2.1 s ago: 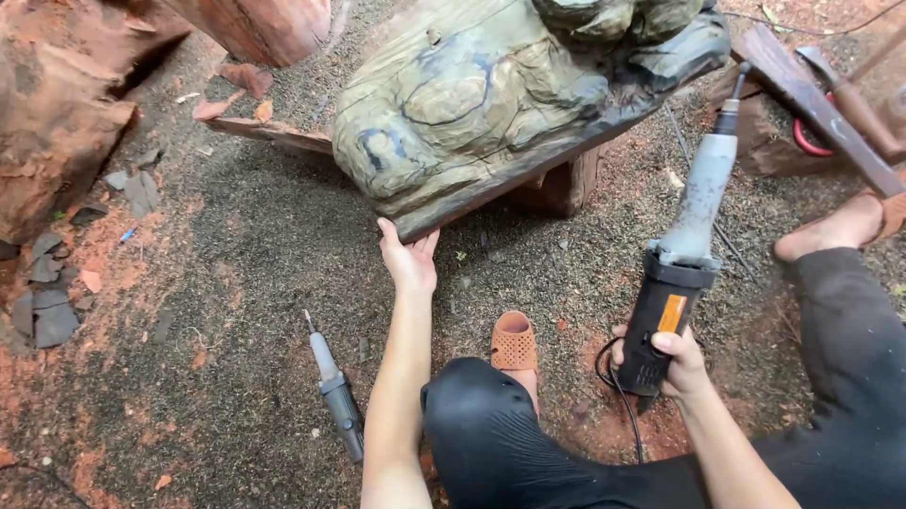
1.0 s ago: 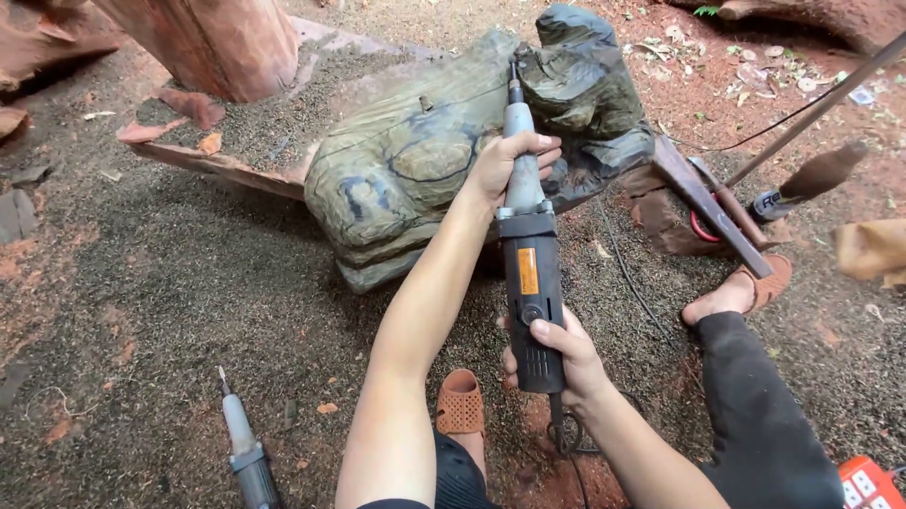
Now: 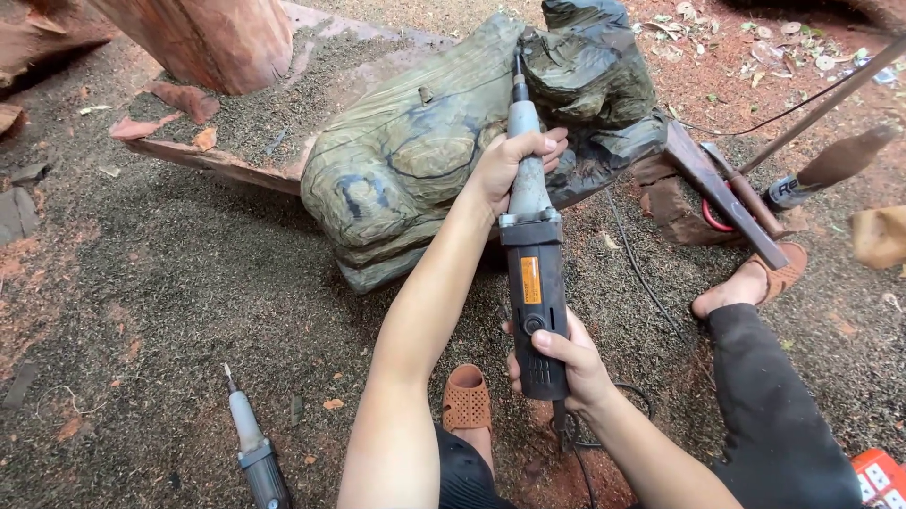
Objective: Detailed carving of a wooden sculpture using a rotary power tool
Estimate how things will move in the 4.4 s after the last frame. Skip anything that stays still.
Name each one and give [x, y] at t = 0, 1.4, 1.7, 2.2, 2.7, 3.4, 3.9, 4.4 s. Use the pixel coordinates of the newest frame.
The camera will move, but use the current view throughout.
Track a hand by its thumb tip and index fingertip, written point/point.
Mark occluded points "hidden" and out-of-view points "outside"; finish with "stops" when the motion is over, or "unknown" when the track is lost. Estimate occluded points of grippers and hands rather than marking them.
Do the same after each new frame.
large grey and black rotary grinder with orange label: [531, 233] [536, 255] [536, 255] [535, 257] [536, 261] stops
left hand: [553, 143]/[556, 136] [548, 167]/[561, 155] [548, 172]/[562, 157] [547, 176]/[559, 155] [552, 182]/[559, 158] [551, 186]/[563, 155] [550, 180]/[559, 161] [552, 182]/[559, 164]
right hand: [538, 335]/[527, 314] [537, 359]/[528, 315] [539, 359]/[530, 319] [541, 360]/[531, 319] [541, 363]/[530, 320] [546, 368]/[535, 326] [541, 361]/[534, 316] [541, 362]/[534, 321]

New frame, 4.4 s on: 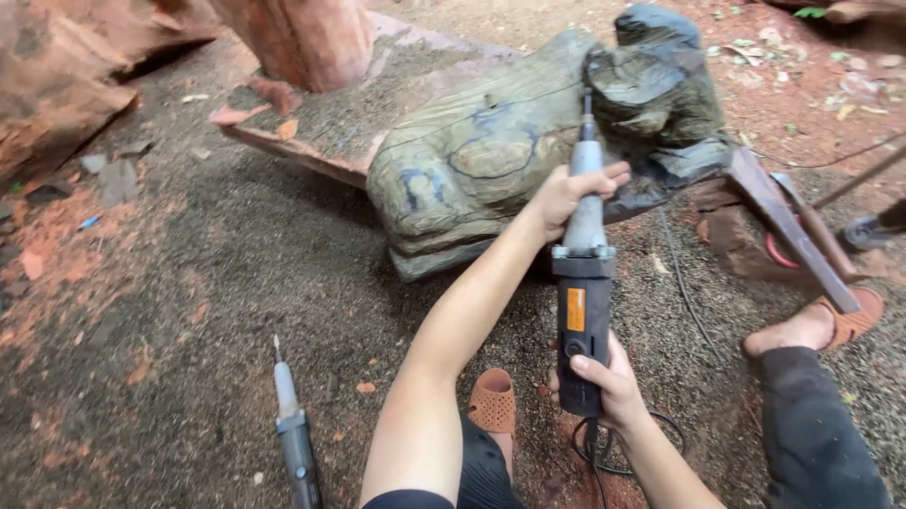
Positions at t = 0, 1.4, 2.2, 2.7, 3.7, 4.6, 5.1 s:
left hand: [607, 186]/[616, 171] [609, 194]/[623, 178] [607, 192]/[620, 183] [612, 199]/[629, 176] [616, 201]/[636, 177] [610, 195]/[625, 171] [612, 200]/[624, 176]

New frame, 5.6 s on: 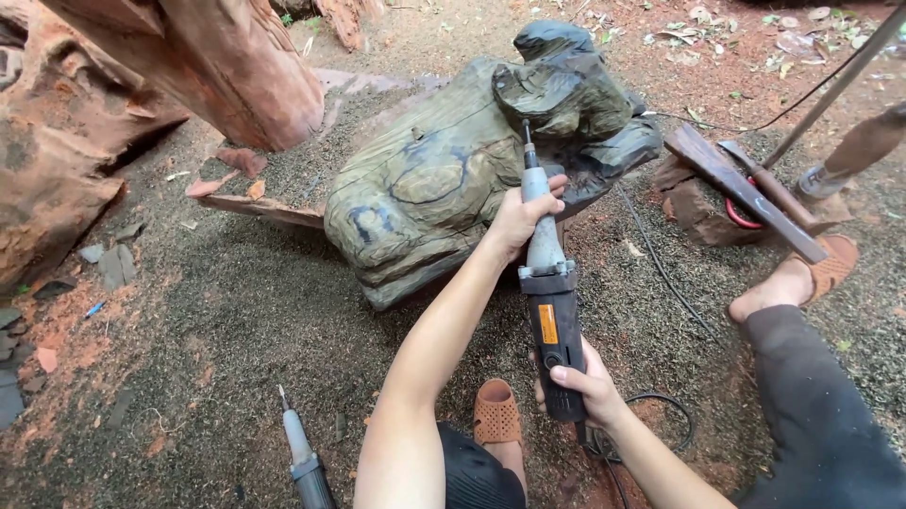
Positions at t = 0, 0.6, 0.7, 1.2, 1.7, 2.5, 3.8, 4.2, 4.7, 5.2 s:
large grey and black rotary grinder with orange label: [548, 281] [548, 281] [552, 282] [552, 279] [570, 279] [558, 264] [561, 258] [561, 243] [561, 238] [569, 243]
left hand: [555, 207]/[564, 180] [557, 207]/[564, 180] [562, 206]/[566, 180] [563, 202]/[566, 176] [574, 199]/[570, 177] [562, 181]/[559, 167] [569, 169]/[559, 159] [550, 154]/[551, 161] [552, 150]/[553, 156] [561, 154]/[559, 159]
right hand: [557, 375]/[546, 333] [558, 374]/[547, 334] [558, 375]/[548, 332] [560, 365]/[552, 335] [575, 348]/[567, 325] [570, 322]/[567, 323] [578, 323]/[568, 319] [595, 359]/[608, 267] [590, 356]/[605, 264] [602, 364]/[615, 269]

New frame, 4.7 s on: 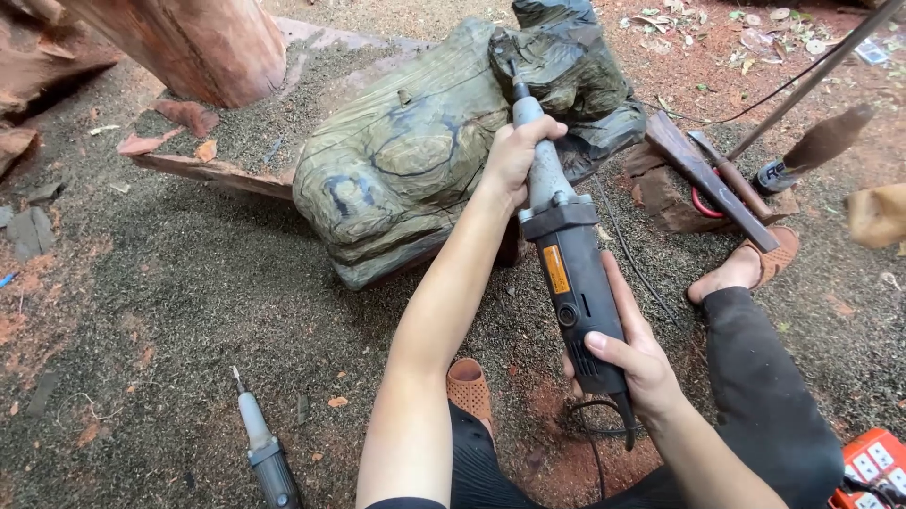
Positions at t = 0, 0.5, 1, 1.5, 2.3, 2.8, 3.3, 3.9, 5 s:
large grey and black rotary grinder with orange label: [559, 222] [569, 228] [570, 231] [576, 231] [560, 237] [562, 252] [561, 256] [568, 275] [561, 269]
left hand: [553, 127]/[551, 134] [562, 132]/[559, 137] [562, 135]/[558, 138] [571, 136]/[566, 145] [551, 144]/[549, 134] [563, 157]/[556, 133] [566, 161]/[550, 126] [594, 194]/[589, 169] [580, 183]/[567, 166]
right hand: [591, 346]/[605, 250] [605, 355]/[615, 256] [607, 358]/[615, 259] [611, 359]/[622, 262] [587, 361]/[600, 266] [579, 372]/[603, 280] [574, 373]/[600, 285] [562, 363]/[573, 302] [576, 339]/[561, 315]

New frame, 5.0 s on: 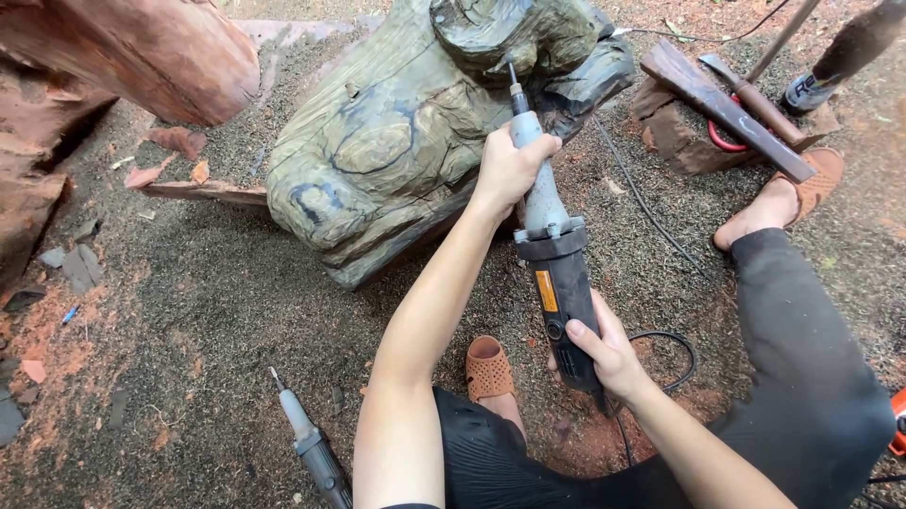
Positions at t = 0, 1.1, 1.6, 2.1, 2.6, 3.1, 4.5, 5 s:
large grey and black rotary grinder with orange label: [551, 245] [571, 225] [570, 228] [571, 230] [571, 228] [571, 223] [576, 206] [575, 205]
left hand: [560, 148]/[546, 131] [582, 125]/[567, 129] [576, 130]/[560, 131] [577, 133]/[558, 133] [575, 127]/[559, 125] [568, 122]/[560, 117] [594, 105]/[578, 108] [590, 108]/[577, 116]
right hand: [571, 318]/[557, 293] [595, 299]/[576, 273] [595, 301]/[580, 274] [591, 302]/[578, 270] [590, 302]/[579, 271] [591, 300]/[581, 263] [592, 269]/[572, 261] [588, 269]/[569, 257]

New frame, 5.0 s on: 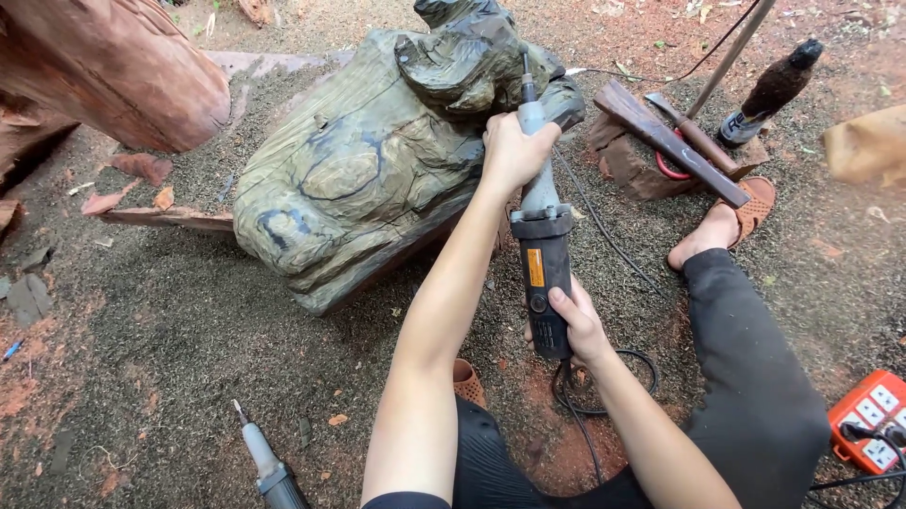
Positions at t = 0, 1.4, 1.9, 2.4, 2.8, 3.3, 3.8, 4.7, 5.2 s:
right hand: [556, 286]/[539, 276] [551, 290]/[540, 280] [550, 292]/[542, 284] [551, 293]/[542, 288] [549, 292]/[542, 289] [548, 291]/[542, 285] [545, 292]/[541, 285] [540, 300]/[536, 286] [530, 306]/[531, 297]

